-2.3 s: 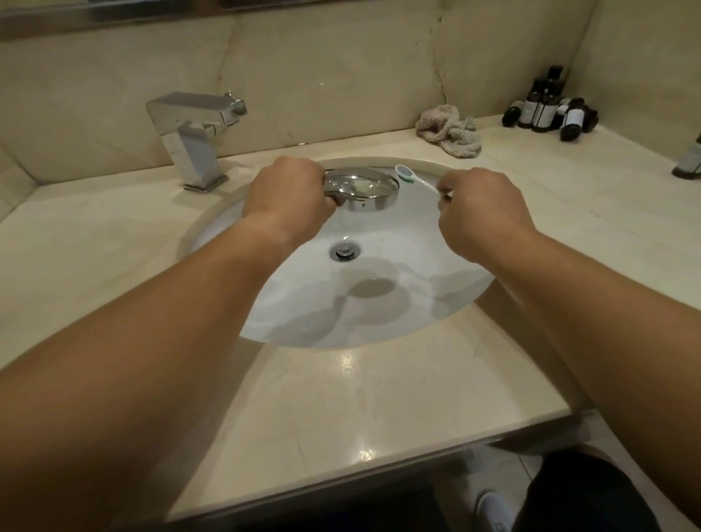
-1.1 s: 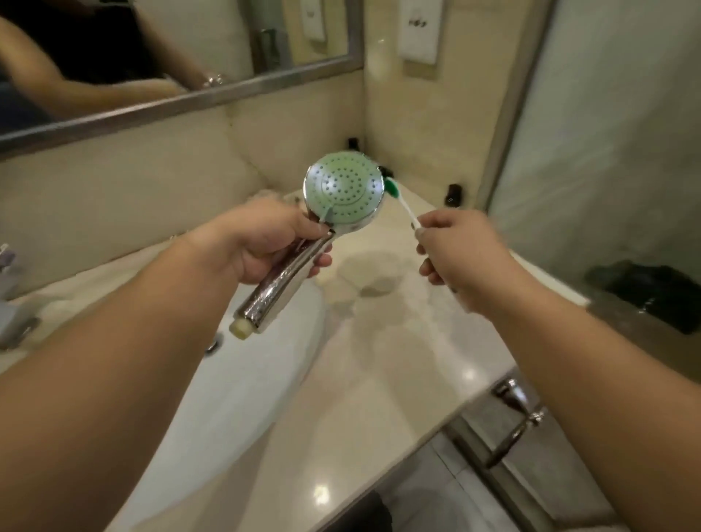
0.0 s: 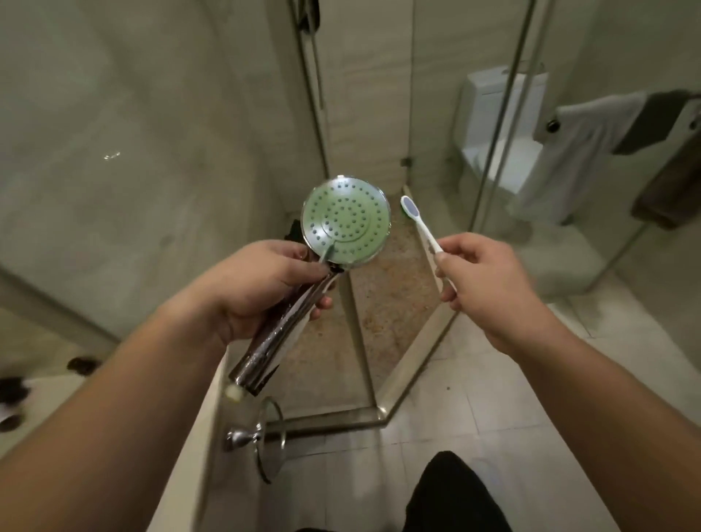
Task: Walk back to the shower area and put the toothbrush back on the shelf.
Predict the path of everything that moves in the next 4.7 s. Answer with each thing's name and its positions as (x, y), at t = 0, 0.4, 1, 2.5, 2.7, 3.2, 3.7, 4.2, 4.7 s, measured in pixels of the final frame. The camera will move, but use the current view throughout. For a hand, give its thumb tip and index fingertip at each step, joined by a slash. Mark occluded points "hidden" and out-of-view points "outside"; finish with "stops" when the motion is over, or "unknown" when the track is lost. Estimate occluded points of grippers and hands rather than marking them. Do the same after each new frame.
chrome shower head with green face: (326, 263) (417, 200) (419, 131) (278, 51) (274, 53) (236, 28) (222, 13) (222, 21) (222, 24)
white toothbrush with green bristles: (434, 243) (525, 164) (546, 146) (337, 45) (312, 29) outside outside stops
left hand: (325, 273)/(332, 275) (417, 211)/(425, 211) (425, 138)/(428, 138) (279, 56)/(282, 54) (276, 59)/(278, 55) (237, 33)/(238, 30) (223, 17)/(224, 14) (224, 23)/(225, 22) (226, 28)/(226, 27)
right hand: (439, 255)/(427, 252) (527, 170)/(515, 166) (549, 149)/(540, 145) (338, 45)/(334, 44) (313, 31)/(312, 29) outside outside outside outside

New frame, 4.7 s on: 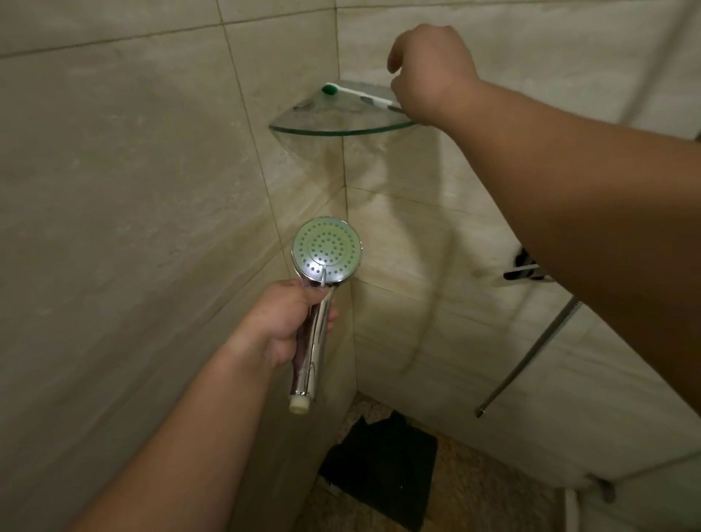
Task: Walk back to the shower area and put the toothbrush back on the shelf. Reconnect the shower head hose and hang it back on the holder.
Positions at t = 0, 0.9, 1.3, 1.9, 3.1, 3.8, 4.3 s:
chrome shower head with green face: (322, 285) (343, 290) (331, 314) (315, 292) (305, 260) (314, 257) (322, 256)
flexible metal shower hose: (553, 327) (569, 269) (554, 303) (651, 353) outside outside outside
left hand: (327, 296)/(328, 295) (351, 294)/(346, 286) (342, 320)/(336, 312) (327, 296)/(322, 289) (318, 263)/(314, 259) (328, 262)/(326, 255) (335, 261)/(334, 257)
right hand: (418, 77)/(404, 74) (475, 400)/(472, 398) (484, 397)/(490, 402) (439, 324)/(428, 308) (446, 322)/(440, 305) (449, 315)/(449, 301) (451, 314)/(452, 305)

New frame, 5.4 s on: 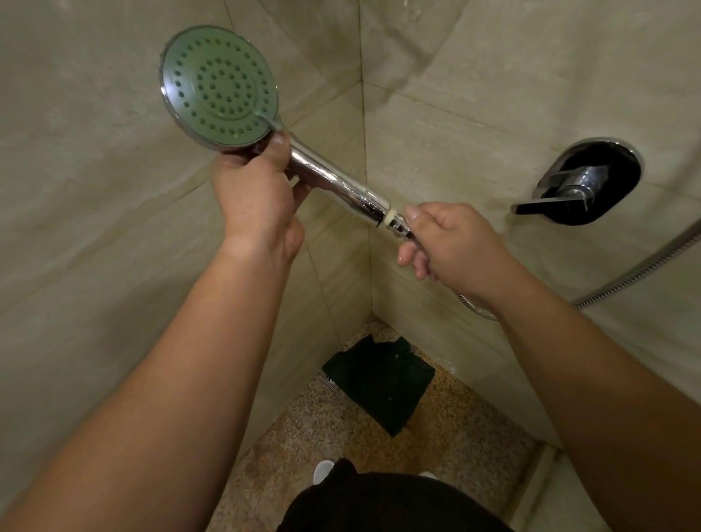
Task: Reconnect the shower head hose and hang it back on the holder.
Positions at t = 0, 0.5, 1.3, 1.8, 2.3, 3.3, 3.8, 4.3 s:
chrome shower head with green face: (268, 132) (271, 134) (272, 137) (279, 138) (285, 138) (323, 164) (359, 184) (348, 200)
flexible metal shower hose: (619, 284) (622, 274) (619, 263) (623, 269) (629, 264) (674, 271) (671, 259) (627, 179)
left hand: (287, 144)/(281, 137) (288, 146)/(281, 138) (289, 149)/(281, 140) (294, 148)/(286, 139) (300, 150)/(296, 142) (332, 172)/(329, 164) (369, 198)/(362, 183) (371, 218)/(353, 199)
right hand: (404, 208)/(394, 231) (393, 222)/(399, 236) (404, 216)/(396, 247) (396, 227)/(402, 238) (398, 227)/(402, 232) (429, 251)/(439, 264) (457, 247)/(446, 259) (537, 185)/(532, 191)

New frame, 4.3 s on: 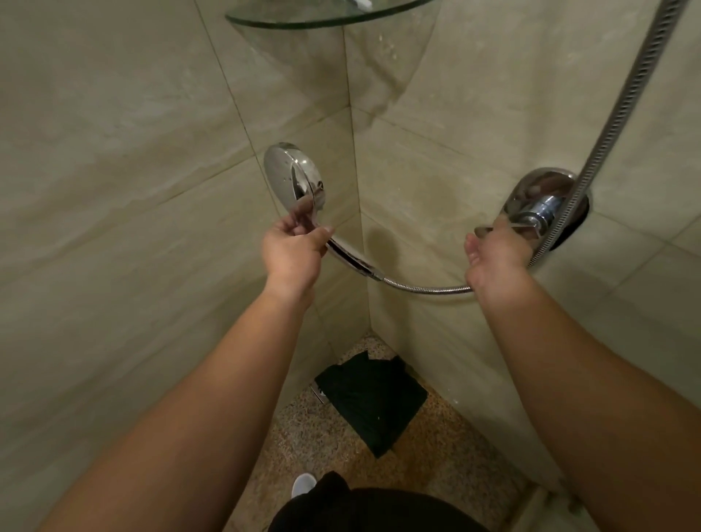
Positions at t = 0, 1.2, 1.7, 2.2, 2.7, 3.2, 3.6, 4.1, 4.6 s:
chrome shower head with green face: (309, 213) (299, 212) (298, 212) (297, 213) (296, 213) (296, 214) (295, 215) (293, 216) (329, 213)
flexible metal shower hose: (570, 208) (585, 212) (582, 211) (579, 210) (589, 216) (585, 216) (573, 217) (559, 219) (584, 234)
right hand: (497, 210)/(496, 216) (512, 219)/(508, 227) unknown

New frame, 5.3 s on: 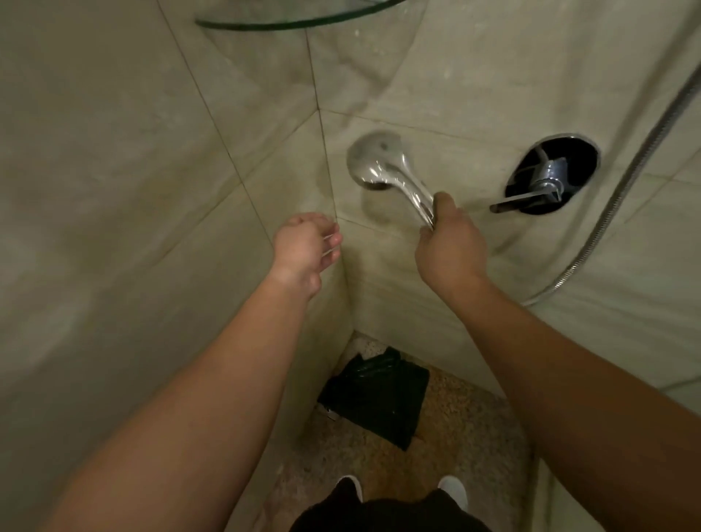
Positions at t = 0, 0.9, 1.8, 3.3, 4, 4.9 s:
chrome shower head with green face: (399, 179) (436, 217) (522, 128) outside hidden hidden
flexible metal shower hose: (608, 214) (620, 212) (615, 125) (500, 61) outside hidden
left hand: (328, 228)/(327, 220) (363, 208)/(358, 197) (431, 157)/(420, 132) outside unknown
right hand: (430, 233)/(435, 211) (464, 258)/(470, 233) (508, 227)/(542, 202) outside unknown

